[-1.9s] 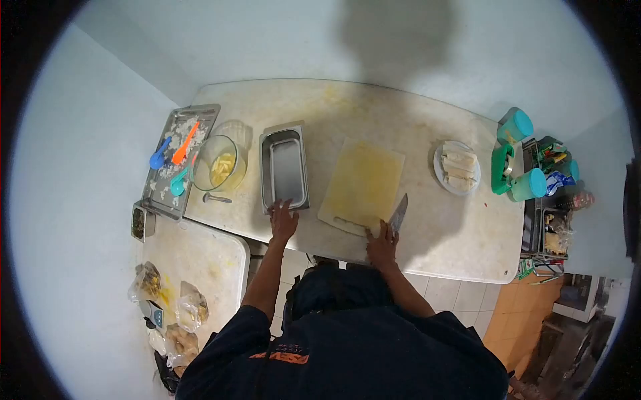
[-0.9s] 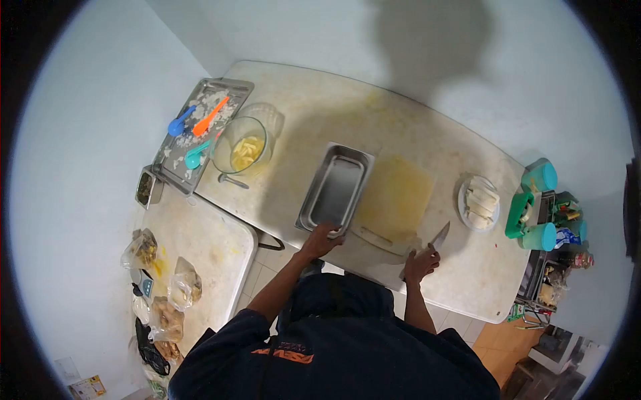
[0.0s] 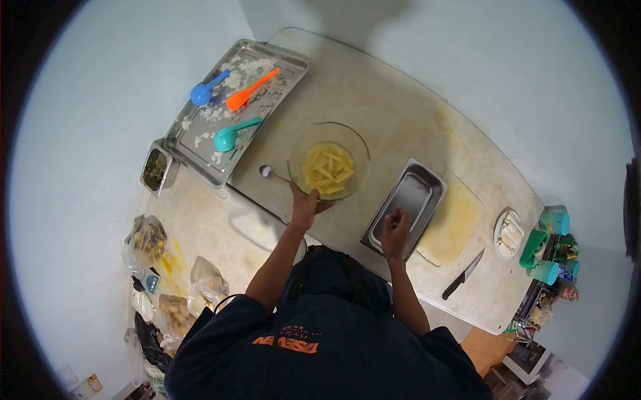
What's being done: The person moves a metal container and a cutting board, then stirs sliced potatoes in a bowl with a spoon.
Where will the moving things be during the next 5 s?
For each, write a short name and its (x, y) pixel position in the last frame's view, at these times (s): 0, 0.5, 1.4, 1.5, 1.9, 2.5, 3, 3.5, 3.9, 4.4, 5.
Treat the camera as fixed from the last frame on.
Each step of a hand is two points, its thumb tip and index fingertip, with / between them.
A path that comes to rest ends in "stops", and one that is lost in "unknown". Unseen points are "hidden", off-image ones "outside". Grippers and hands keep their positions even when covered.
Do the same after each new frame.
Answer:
glass bowl of sliced potatoes: (329, 162) (358, 194) stops
metal spoon: (277, 177) (277, 177) (338, 169) (344, 167) (377, 175) (365, 204) (365, 187) (371, 185) (368, 197) (363, 206) (368, 191)
left hand: (319, 193)/(304, 175) (329, 206)/(322, 205) (341, 164)/(339, 177) (352, 167)/(349, 184) (322, 173)/(321, 169) stops
right hand: (388, 216)/(395, 209) (408, 235)/(413, 231) (356, 199)/(362, 179) (355, 197)/(360, 175) (385, 190)/(386, 184) (374, 211)/(374, 209) (369, 198)/(367, 194) (383, 195)/(383, 192) (374, 201)/(375, 201) (367, 207)/(365, 209) (373, 198)/(370, 192)

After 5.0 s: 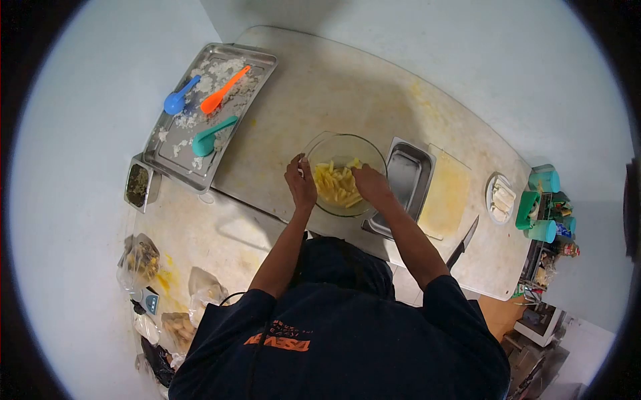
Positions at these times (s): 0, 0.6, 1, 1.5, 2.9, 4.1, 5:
metal spoon: (354, 173) (337, 171) (360, 181) (346, 166) (351, 194) (357, 169) (358, 164)
right hand: (360, 179)/(356, 173) (347, 173)/(340, 169) (371, 177)/(373, 176) (354, 173)/(347, 166) (362, 193)/(353, 194) (363, 181)/(362, 179) (362, 172)/(364, 172)

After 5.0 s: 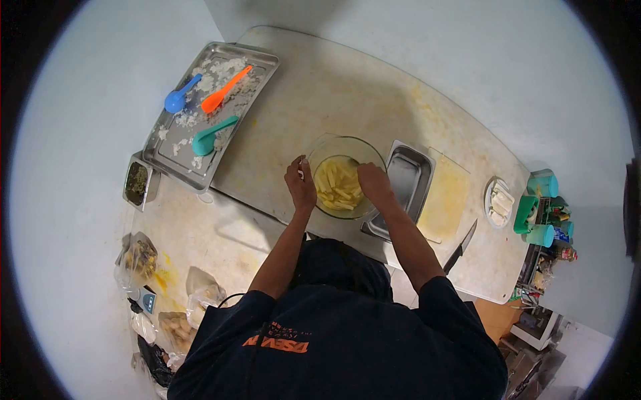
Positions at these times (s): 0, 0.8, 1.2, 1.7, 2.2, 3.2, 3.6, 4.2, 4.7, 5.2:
metal spoon: (359, 166) (352, 158) (353, 180) (357, 162) (354, 178) (349, 179) (356, 191) (357, 186) (355, 176) (346, 184)
right hand: (362, 175)/(364, 174) (358, 164)/(350, 159) (363, 184)/(358, 182) (367, 172)/(370, 169) (363, 184)/(354, 181) (358, 184)/(348, 178) (369, 195)/(364, 191) (365, 197)/(366, 197) (363, 182)/(360, 179) (358, 186)/(354, 186)

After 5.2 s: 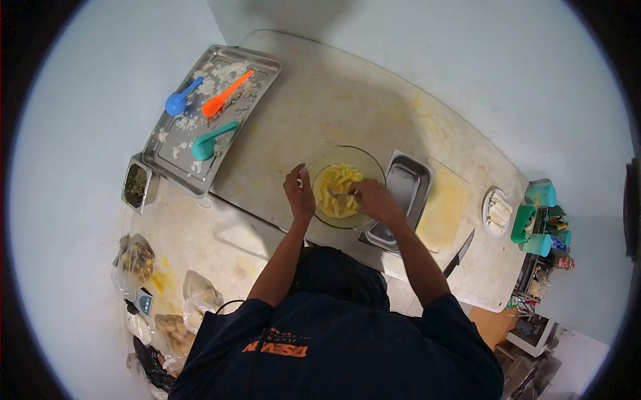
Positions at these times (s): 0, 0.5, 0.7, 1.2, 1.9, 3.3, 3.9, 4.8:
metal spoon: (345, 194) (350, 189) (358, 183) (366, 168) (354, 181) (354, 196) (355, 184) (364, 196)
right hand: (357, 195)/(353, 195) (355, 197)/(353, 190) (369, 188)/(367, 184) (373, 180)/(374, 172) (358, 191)/(357, 183) (371, 194)/(362, 190) (361, 191)/(363, 190) (368, 204)/(370, 202)

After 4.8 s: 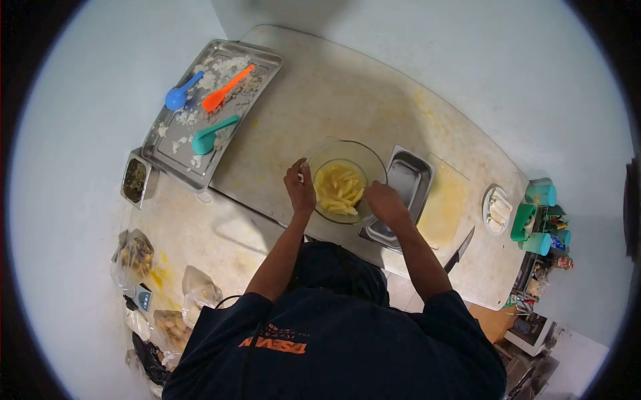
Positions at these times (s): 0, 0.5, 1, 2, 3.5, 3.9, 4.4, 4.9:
metal spoon: (366, 191) (359, 165) (355, 172) (344, 172) (350, 187) (359, 171) (360, 178) (349, 191)
right hand: (369, 199)/(371, 198) (373, 180)/(372, 171) (365, 185)/(364, 179) (353, 181)/(346, 172) (361, 197)/(356, 190) (373, 183)/(372, 176) (365, 187)/(366, 183) (365, 199)/(362, 196)

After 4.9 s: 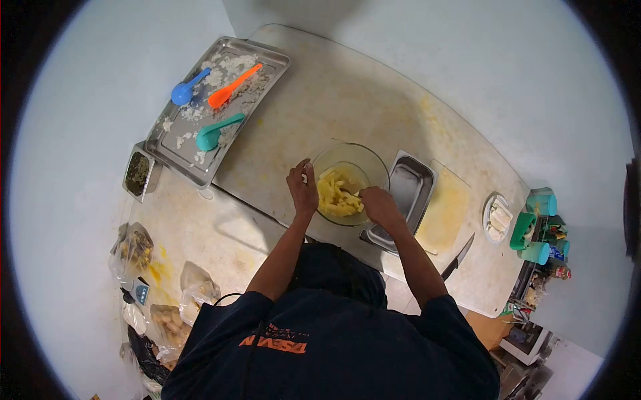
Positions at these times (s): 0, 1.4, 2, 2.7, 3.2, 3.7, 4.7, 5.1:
metal spoon: (352, 193) (357, 163) (349, 183) (364, 168) (352, 184) (369, 196) (365, 171) (355, 188)
right hand: (367, 202)/(364, 199) (369, 172)/(368, 165) (362, 188)/(353, 183) (371, 182)/(372, 176) (357, 190)/(354, 187) (384, 199)/(383, 194) (370, 184)/(370, 177) (360, 194)/(359, 189)

